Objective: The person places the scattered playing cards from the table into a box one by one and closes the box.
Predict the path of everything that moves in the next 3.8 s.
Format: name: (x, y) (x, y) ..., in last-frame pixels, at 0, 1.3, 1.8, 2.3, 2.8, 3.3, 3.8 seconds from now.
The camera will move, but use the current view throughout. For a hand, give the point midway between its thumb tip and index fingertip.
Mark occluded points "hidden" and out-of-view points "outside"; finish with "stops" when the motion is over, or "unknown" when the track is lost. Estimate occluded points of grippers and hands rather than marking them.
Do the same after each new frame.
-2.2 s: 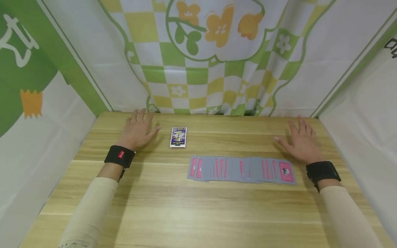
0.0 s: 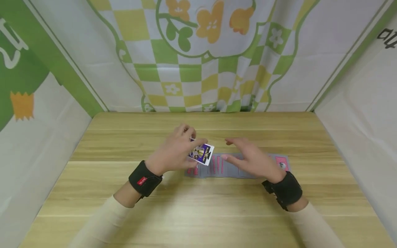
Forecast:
purple and white card box: (200, 152) (197, 150) (197, 151) (194, 146) stops
right hand: (219, 147) (208, 148) (204, 147) (206, 143) (203, 147) (202, 149) (215, 146)

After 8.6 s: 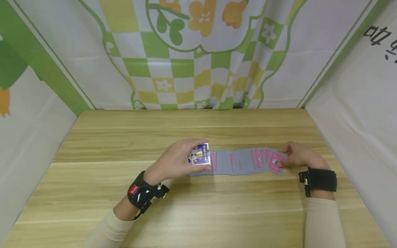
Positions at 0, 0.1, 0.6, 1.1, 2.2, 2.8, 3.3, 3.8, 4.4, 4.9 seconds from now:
pink-backed playing card: (276, 163) (276, 162) (273, 153) (233, 146) (214, 154) hidden hidden hidden hidden hidden
pink-backed playing card: hidden hidden hidden hidden (272, 159) (272, 159) (272, 159) (273, 159) (276, 155) (240, 152)
right hand: (273, 160) (274, 160) (266, 150) (229, 142) (208, 146) (209, 155) (263, 153) (265, 155) (267, 149) (234, 144)

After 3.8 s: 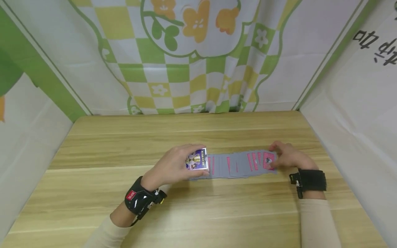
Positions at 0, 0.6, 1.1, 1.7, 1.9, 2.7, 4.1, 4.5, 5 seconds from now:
pink-backed playing card: (269, 161) (272, 158) (235, 155) (220, 154) (214, 156) hidden hidden hidden hidden
pink-backed playing card: hidden hidden hidden hidden (264, 161) (264, 161) (267, 162) (268, 161) (247, 154)
right hand: (262, 158) (264, 152) (230, 147) (215, 148) (209, 151) (206, 154) (258, 156) (258, 154) (242, 145)

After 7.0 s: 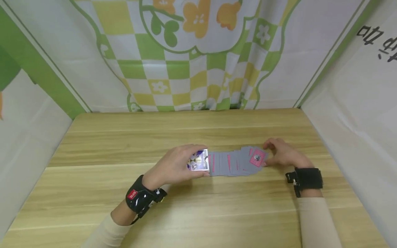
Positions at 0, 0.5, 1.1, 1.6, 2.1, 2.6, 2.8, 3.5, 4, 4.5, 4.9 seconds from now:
pink-backed playing card: (257, 158) (263, 158) (240, 153) (219, 153) (212, 153) hidden hidden hidden hidden hidden hidden
pink-backed playing card: hidden hidden hidden hidden (257, 155) (257, 155) (257, 155) (260, 156) (263, 153) (233, 154) (223, 158)
right hand: (256, 156) (265, 158) (242, 150) (223, 152) (210, 158) (220, 155) (245, 149) (256, 156) (256, 153) (225, 145) (215, 149)

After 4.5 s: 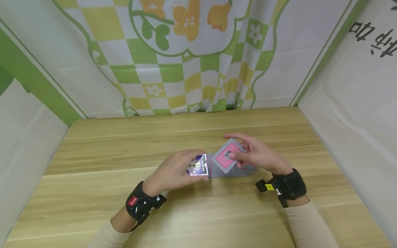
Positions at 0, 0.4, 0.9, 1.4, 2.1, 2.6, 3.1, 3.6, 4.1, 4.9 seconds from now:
pink-backed playing card: (229, 156) (220, 160) (218, 157) hidden hidden hidden hidden hidden hidden hidden
pink-backed playing card: hidden hidden (254, 155) (254, 155) (254, 156) (255, 148) (223, 160) (213, 153) hidden hidden
right hand: (222, 147) (212, 151) (210, 150) (196, 155) (249, 153) (246, 148) (213, 154) (203, 151) (220, 150) (251, 148)

